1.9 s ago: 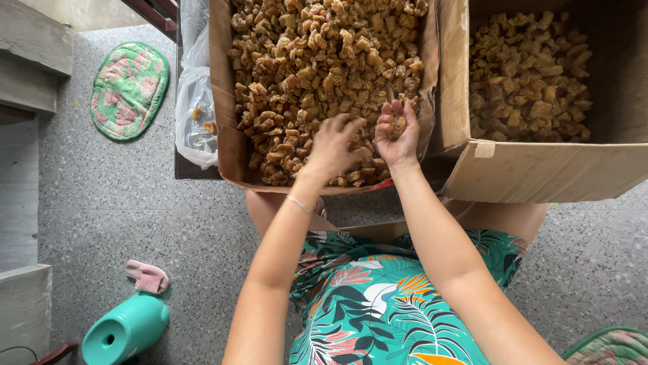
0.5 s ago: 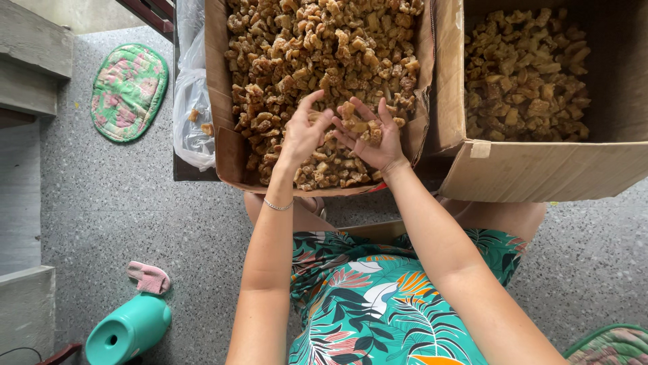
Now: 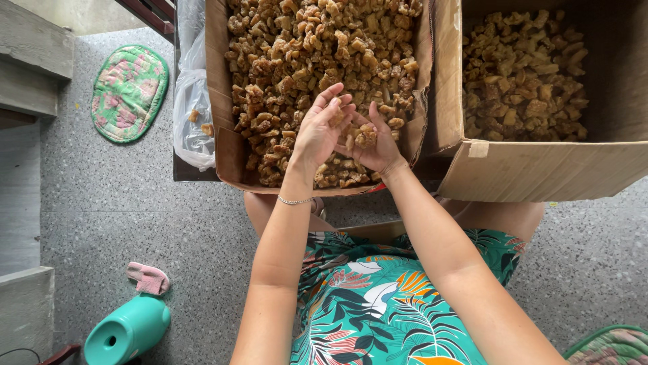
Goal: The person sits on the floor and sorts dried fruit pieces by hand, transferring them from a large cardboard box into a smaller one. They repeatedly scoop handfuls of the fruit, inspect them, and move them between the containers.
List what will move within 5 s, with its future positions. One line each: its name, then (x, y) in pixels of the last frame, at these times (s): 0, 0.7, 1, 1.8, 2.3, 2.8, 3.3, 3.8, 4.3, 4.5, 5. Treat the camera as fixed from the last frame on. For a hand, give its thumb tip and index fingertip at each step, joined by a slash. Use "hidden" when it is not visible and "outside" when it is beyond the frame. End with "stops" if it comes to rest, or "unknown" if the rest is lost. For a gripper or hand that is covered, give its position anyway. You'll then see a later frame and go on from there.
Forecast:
handful of dried fruit pieces: (360, 134) (359, 125) (451, 73) hidden hidden hidden hidden hidden hidden hidden hidden
handful of dried fruit pieces: hidden hidden hidden hidden (334, 129) (353, 131) (357, 132) (348, 140) (345, 139) (363, 130) (361, 126)
left hand: (335, 101)/(340, 87) (302, 120)/(300, 107) (313, 135)/(307, 120) (368, 141)/(363, 113) (342, 132)/(331, 118) (329, 121)/(330, 111) (340, 129)/(348, 129) (330, 119)/(327, 113) (318, 112)/(332, 121) (353, 131)/(357, 116) (336, 142)/(330, 126)
right hand: (376, 102)/(342, 106) (369, 107)/(351, 106) (464, 61)/(457, 63) (402, 70)/(400, 64) (352, 113)/(342, 114) (372, 110)/(349, 104) (368, 112)/(358, 105) (344, 125)/(338, 125) (350, 121)/(341, 127) (370, 110)/(357, 111) (374, 108)/(359, 106)

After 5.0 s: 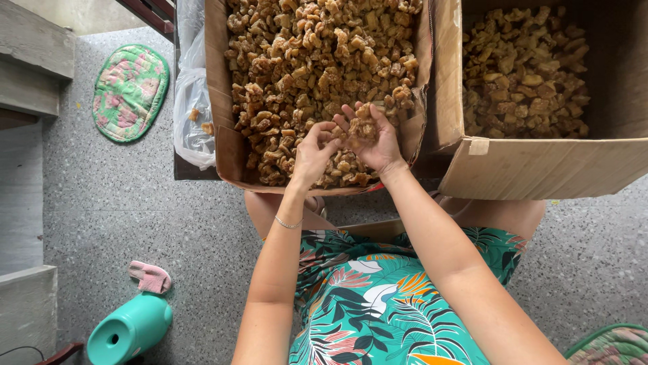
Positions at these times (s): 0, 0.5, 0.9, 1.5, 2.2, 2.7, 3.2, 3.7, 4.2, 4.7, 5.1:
left hand: (337, 141)/(331, 125) (358, 129)/(355, 116) (343, 117)/(346, 107) (344, 123)/(339, 88) (309, 159)/(308, 146) (364, 120)/(361, 98) (328, 101)/(332, 96) (344, 112)/(349, 102) (346, 107)/(343, 107) (364, 119)/(364, 107) (346, 104)/(354, 92)
right hand: (376, 107)/(360, 105) (371, 108)/(354, 104) (374, 107)/(355, 104) (377, 105)/(362, 106) (389, 101)/(372, 103) (386, 100)/(356, 106) (389, 99)/(361, 99) (388, 99)/(357, 99) (360, 112)/(352, 111) (379, 105)/(361, 104) (387, 105)/(365, 103)

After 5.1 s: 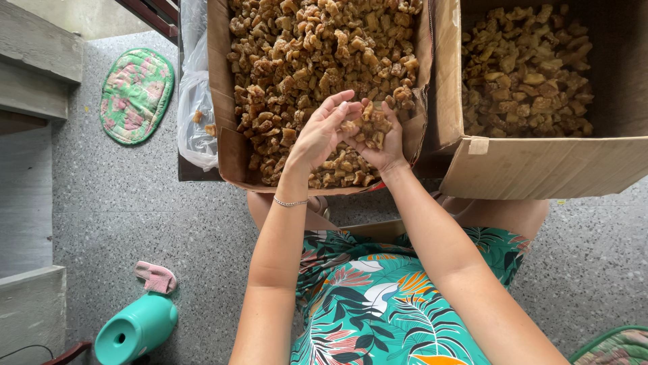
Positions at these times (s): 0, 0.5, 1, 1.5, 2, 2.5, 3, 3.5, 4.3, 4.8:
handful of dried fruit pieces: (371, 127) (379, 115) hidden hidden hidden hidden hidden hidden hidden hidden
small pale dried fruit piece: hidden hidden hidden (331, 133) (324, 132) (325, 128) (258, 121) (230, 129) (188, 141) (188, 141)
small amber dried fruit piece: hidden hidden hidden hidden hidden (340, 117) (270, 117) (209, 116) stops
left hand: (345, 104)/(354, 93) (317, 137)/(322, 132) (325, 147)/(321, 146) (328, 139)/(326, 133) (322, 136)/(322, 125) (319, 123)/(324, 116) (253, 126)/(256, 123) (200, 109)/(200, 108) (338, 167)/(349, 149) (355, 111)/(350, 96)
right hand: (387, 105)/(366, 104) (391, 88)/(378, 92) (549, 35)/(550, 31) (388, 89)/(380, 84) (380, 106)/(385, 102) (351, 120)/(345, 117) (355, 121)/(349, 123) (371, 110)/(368, 112) (385, 103)/(381, 106) (379, 100)/(347, 103)

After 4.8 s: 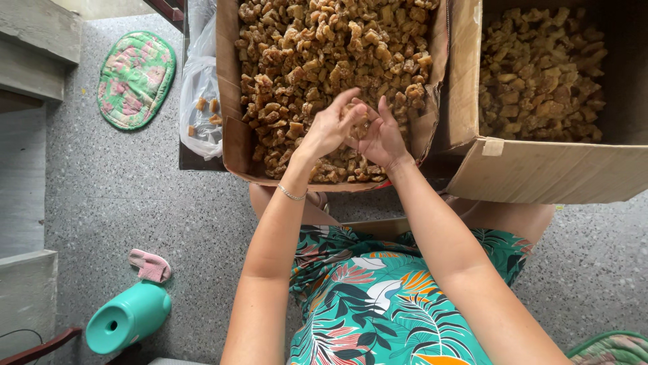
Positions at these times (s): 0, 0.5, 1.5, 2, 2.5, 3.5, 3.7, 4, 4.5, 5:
handful of dried fruit pieces: (359, 124) (371, 119) (373, 122) (385, 119) (383, 121) (376, 120) (376, 120) (376, 121) (379, 122) (515, 81)
oblong golden dried fruit piece: hidden hidden hidden hidden hidden (335, 116) (341, 110) (358, 106) (331, 109) (344, 111)
left hand: (363, 107)/(357, 91) (344, 105)/(346, 93) (363, 108)/(368, 81) (331, 148)/(330, 114) (334, 138)/(333, 117) (326, 87)/(343, 85) (329, 99)/(339, 87) (350, 101)/(362, 93) (318, 101)/(339, 107) (336, 117)/(346, 107)
right hand: (387, 96)/(354, 99) (393, 98)/(366, 97) (400, 100)/(360, 99) (416, 98)/(383, 96) (407, 97)/(381, 97) (413, 98)/(372, 92) (414, 98)/(373, 92) (409, 97)/(368, 94) (403, 88)/(378, 96) (561, 25)/(564, 15)

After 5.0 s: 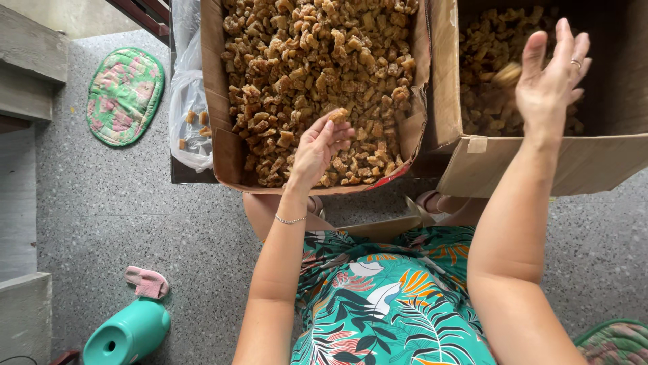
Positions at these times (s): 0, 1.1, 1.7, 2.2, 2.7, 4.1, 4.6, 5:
oblong golden dried fruit piece: (337, 116) (344, 130) (348, 128) (346, 130) hidden (362, 123) stops
left hand: (329, 122)/(339, 112) (343, 125)/(343, 121) (340, 122)/(342, 118) (345, 129)/(344, 123) (355, 121)/(352, 122) (357, 130)/(357, 121) (360, 123)/(365, 123) (357, 122)/(362, 128)
right hand: (544, 26)/(547, 16) (350, 131)/(341, 130) (359, 128)/(344, 133) (357, 127)/(343, 133) (363, 123)/(352, 127) (374, 118)/(358, 134) (377, 119)/(367, 135) (372, 119)/(371, 142)

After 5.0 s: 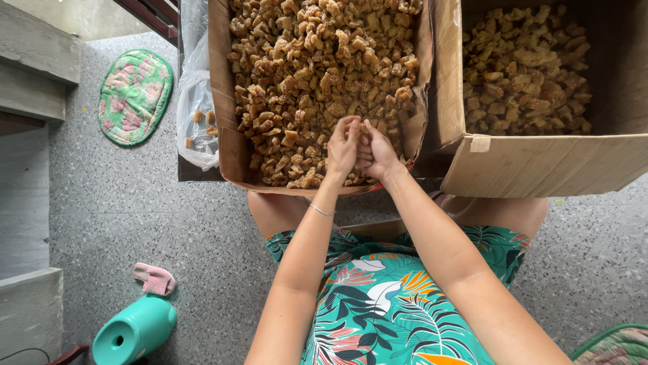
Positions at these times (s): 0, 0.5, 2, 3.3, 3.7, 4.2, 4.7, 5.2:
oblong golden dried fruit piece: (361, 127) (348, 130) hidden hidden hidden hidden hidden hidden
handful of dried fruit pieces: hidden hidden (356, 139) (350, 138) (360, 139) (388, 120) (377, 120) (364, 122)
left hand: (354, 123)/(360, 128) (329, 130)/(316, 130) (337, 94)/(338, 93) (325, 125)/(333, 97) (354, 129)/(358, 95) (345, 135)/(341, 104) (329, 145)/(326, 129) (347, 101)/(345, 92)
right hand: (369, 119)/(369, 141) (360, 120)/(354, 129) (387, 105)/(350, 110) (360, 108)/(341, 114) (370, 104)/(343, 110) (412, 99)/(393, 108) (401, 99)/(380, 93) (391, 100)/(362, 96)

